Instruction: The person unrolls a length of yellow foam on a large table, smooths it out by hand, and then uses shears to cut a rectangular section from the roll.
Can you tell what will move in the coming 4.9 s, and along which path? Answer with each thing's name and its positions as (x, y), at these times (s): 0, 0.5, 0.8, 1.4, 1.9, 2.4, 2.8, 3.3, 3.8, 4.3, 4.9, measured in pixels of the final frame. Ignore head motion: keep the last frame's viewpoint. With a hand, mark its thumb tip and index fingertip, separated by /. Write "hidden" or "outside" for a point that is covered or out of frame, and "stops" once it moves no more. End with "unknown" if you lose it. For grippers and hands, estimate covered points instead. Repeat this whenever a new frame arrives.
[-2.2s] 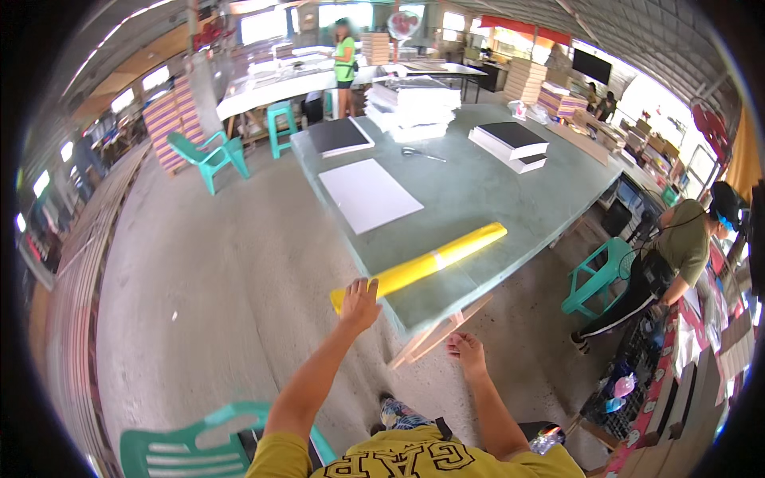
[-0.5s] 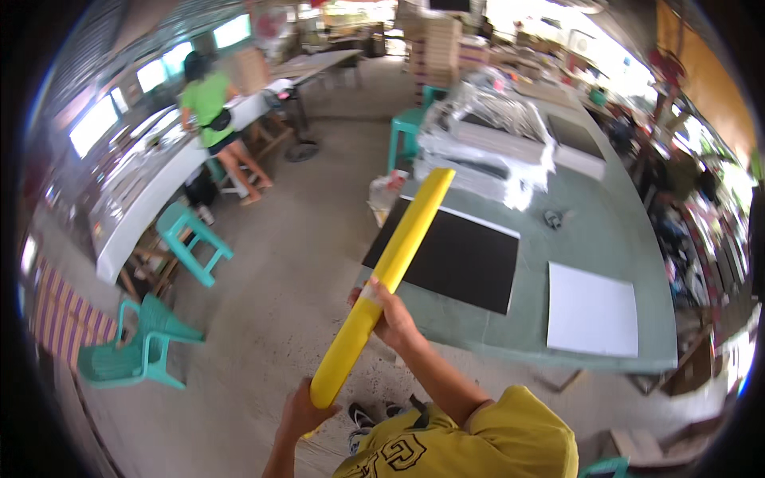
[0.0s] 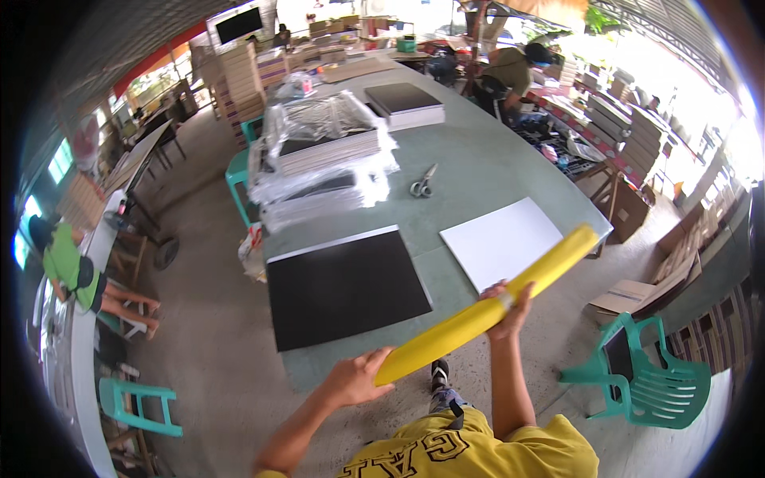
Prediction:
yellow foam sheet roll: (496, 307) (659, 293) (673, 349) (663, 385) (655, 454) outside outside (670, 358) (618, 246) (548, 171) (524, 200)
white board sheet: (504, 243) (509, 256) (505, 255) (508, 249) (560, 227) (629, 333) (617, 364) (616, 356) stops
black-handled scissors: (424, 182) (424, 182) (424, 182) (424, 182) (424, 182) (424, 182) (424, 182) (424, 182) (424, 182) (402, 189) (436, 210)
strip of tape: (506, 300) (688, 286) (699, 339) (687, 379) (675, 453) hidden hidden (680, 356) (622, 240) (549, 164) (522, 188)
left hand: (391, 388)/(386, 352) (463, 261)/(451, 235) (437, 253)/(424, 245) (455, 269)/(444, 267) (516, 220)/(515, 217) (625, 305)/(625, 308) (620, 348)/(618, 339) (653, 359)/(656, 347) (609, 275)/(597, 271) (393, 204)/(388, 197) (431, 232)/(416, 224)
right hand: (534, 285)/(504, 288) (706, 282)/(693, 275) (715, 328)/(703, 325) (702, 372)/(692, 366) unknown

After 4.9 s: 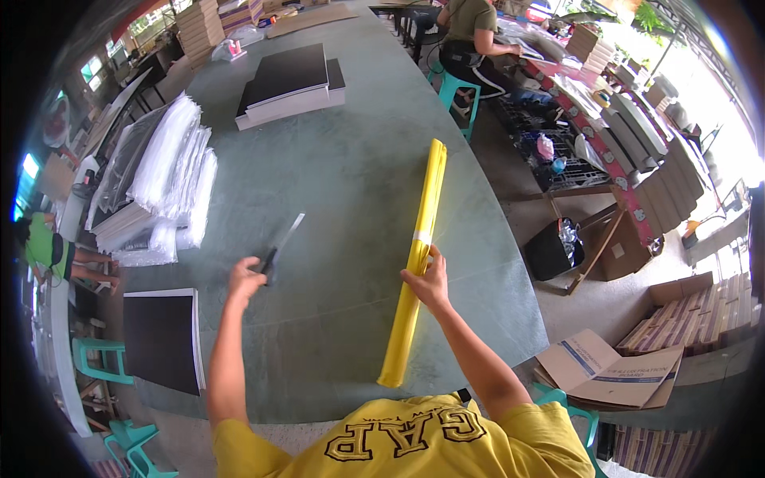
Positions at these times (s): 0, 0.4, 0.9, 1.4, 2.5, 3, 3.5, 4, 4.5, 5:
yellow foam sheet roll: (417, 258) (432, 259) (428, 261) (427, 265) (419, 267) (418, 268) (414, 270) (413, 275) (415, 268) (371, 251)
black-handled scissors: (277, 250) (335, 285) (406, 300) (415, 287) (412, 278) (409, 281) (301, 259) (298, 265) stops
strip of tape: (422, 237) (429, 239) (426, 246) (426, 247) (418, 250) (413, 250) (411, 251) (450, 237) (569, 313) (574, 251)
left hand: (264, 280)/(256, 262) (314, 317)/(306, 292) (385, 336)/(381, 312) (394, 330)/(385, 299) (395, 319)/(385, 292) (398, 310)/(396, 292) (296, 287)/(289, 271) (428, 318)/(423, 287) (426, 309)/(427, 275) (376, 308)/(358, 279)
right hand: (402, 273)/(431, 247) (437, 267)/(443, 257) (426, 275)/(441, 252) (428, 285)/(455, 253) (422, 296)/(445, 266) (421, 297)/(445, 266) (420, 262)/(431, 248) (481, 238)/(477, 240) (576, 316)/(577, 318) (579, 246)/(579, 247)

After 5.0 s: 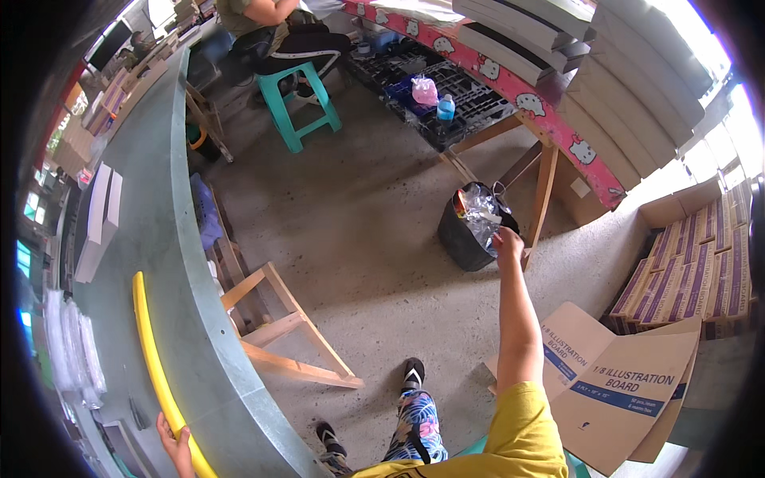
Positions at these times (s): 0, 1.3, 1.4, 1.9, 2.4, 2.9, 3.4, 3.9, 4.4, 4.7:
yellow foam sheet roll: (161, 382) (135, 403) (135, 403) (152, 402) (159, 409) (158, 409) (173, 394) (166, 398) (167, 394) (172, 396)
left hand: (181, 432)/(159, 411) (138, 385)/(135, 379) (146, 386)/(144, 380) (126, 324)/(112, 309) (163, 365)/(142, 335) (169, 368)/(162, 359) (164, 390)/(161, 381) (180, 389)/(179, 376) (111, 317)/(99, 299) (183, 384)/(182, 378)
right hand: (499, 228)/(499, 229) (166, 393)/(187, 379) (164, 392)/(186, 378) (183, 389)/(174, 359) (190, 387)/(197, 370) (206, 380)/(208, 351) (223, 361)/(228, 343) (220, 377)/(222, 361) (219, 377)/(228, 361) (216, 370)/(222, 356)

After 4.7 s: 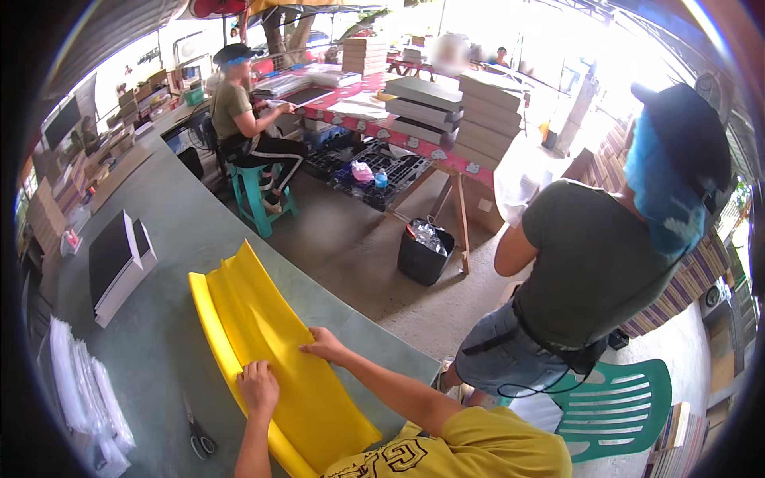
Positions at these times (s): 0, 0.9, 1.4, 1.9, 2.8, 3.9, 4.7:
yellow foam sheet roll: (275, 358) (264, 342) (267, 344) (266, 351) (276, 350) (293, 334) (287, 337)
left hand: (265, 374)/(264, 367) (226, 392)/(215, 382) (209, 398)/(197, 387) (218, 399)/(198, 385) (213, 402)/(195, 378) (231, 386)/(228, 383) (213, 382)/(207, 380)
right hand: (298, 347)/(298, 338) (297, 344)/(296, 335) (302, 335)/(304, 329) (305, 338)/(305, 332) (311, 354)/(308, 346) (339, 331)/(337, 326) (341, 330)/(338, 324)

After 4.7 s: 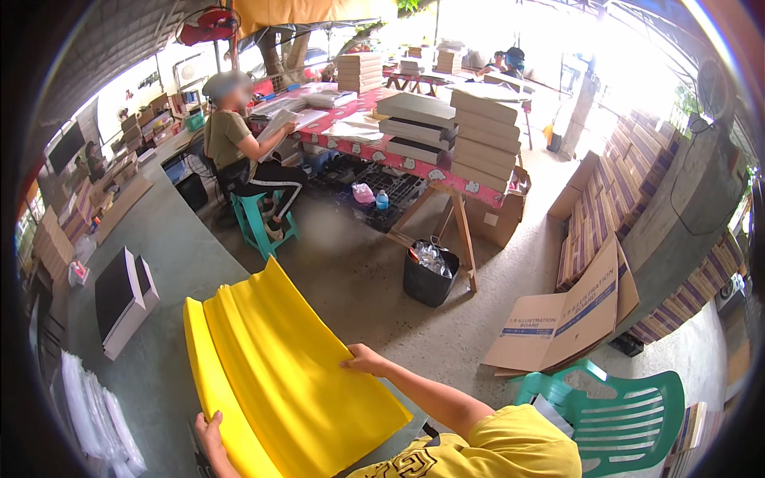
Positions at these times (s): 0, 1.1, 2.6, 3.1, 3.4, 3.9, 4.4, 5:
yellow foam sheet roll: (285, 376) (260, 383) (277, 379) (289, 379) (267, 388) (240, 393) (227, 391) (260, 377)
left hand: (218, 414)/(213, 411) (164, 414)/(160, 408) (232, 405)/(204, 400) (225, 415)/(218, 409) (189, 427)/(176, 415) (119, 441)/(101, 425) (86, 426)/(74, 409) (128, 419)/(116, 409)
right hand: (340, 366)/(338, 359) (344, 362)/(341, 355) (348, 360)/(348, 356) (348, 360)/(346, 355) (346, 359)/(344, 353) (359, 347)/(356, 341) (369, 341)/(366, 336) (374, 345)/(370, 338)

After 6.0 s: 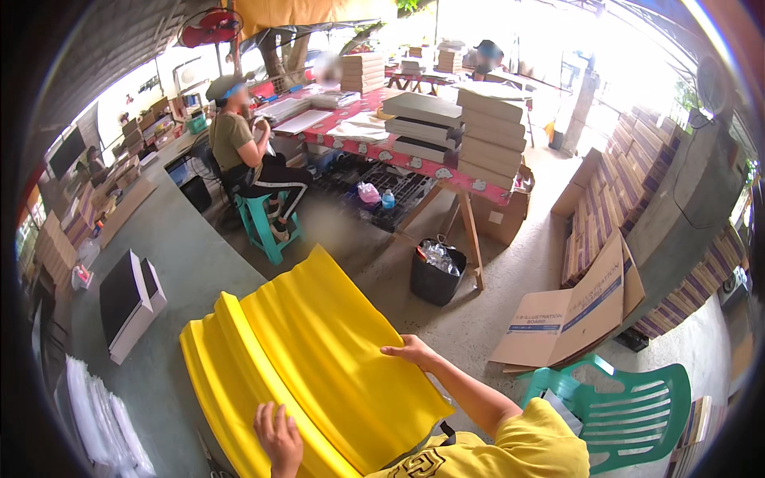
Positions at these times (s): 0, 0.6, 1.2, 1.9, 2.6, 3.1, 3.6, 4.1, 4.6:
yellow foam sheet roll: (317, 370) (306, 382) (284, 390) (273, 397) (315, 368) (357, 340) (327, 348) (316, 361) (309, 364)
smaller yellow foam sheet: hidden hidden (168, 427) (152, 458) (140, 427) (181, 435) stops
left hand: (291, 421)/(282, 409) (300, 425)/(290, 411) (252, 404)/(240, 392) (170, 437)/(162, 427) (132, 434)/(120, 420) (220, 419)/(211, 414) (285, 402)/(275, 385) (298, 391)/(281, 377) (229, 404)/(221, 396)
right hand: (380, 350)/(382, 347) (383, 351)/(385, 346) (379, 354)/(380, 351) (397, 327)/(394, 324) (423, 304)/(419, 302) (415, 317)/(413, 313) (391, 329)/(389, 325) (385, 339)/(383, 334) (402, 328)/(402, 324)

